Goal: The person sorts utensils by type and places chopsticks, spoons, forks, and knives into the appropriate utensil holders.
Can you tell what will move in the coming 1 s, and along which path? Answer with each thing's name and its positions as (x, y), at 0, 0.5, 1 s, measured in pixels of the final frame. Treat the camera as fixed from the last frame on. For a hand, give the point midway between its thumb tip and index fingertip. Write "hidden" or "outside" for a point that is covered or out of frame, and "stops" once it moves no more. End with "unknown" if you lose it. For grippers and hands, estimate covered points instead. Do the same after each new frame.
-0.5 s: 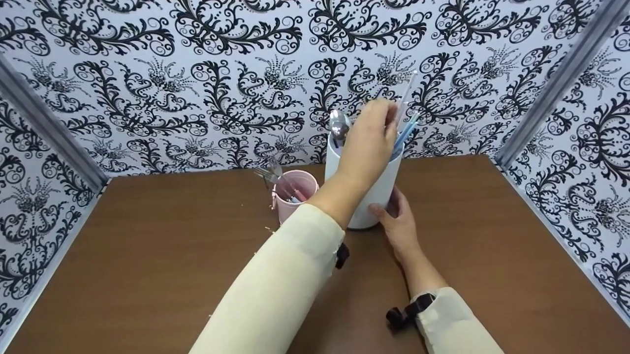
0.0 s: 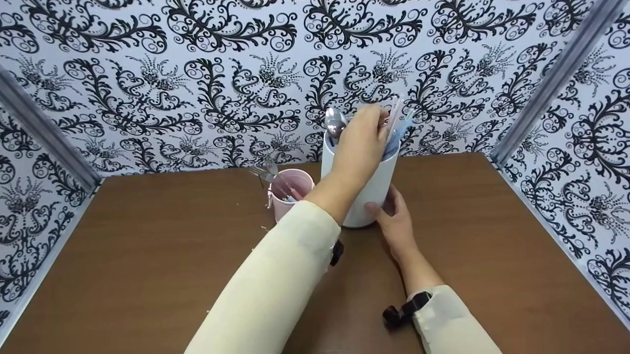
left hand: (390, 125) (386, 127) (367, 140)

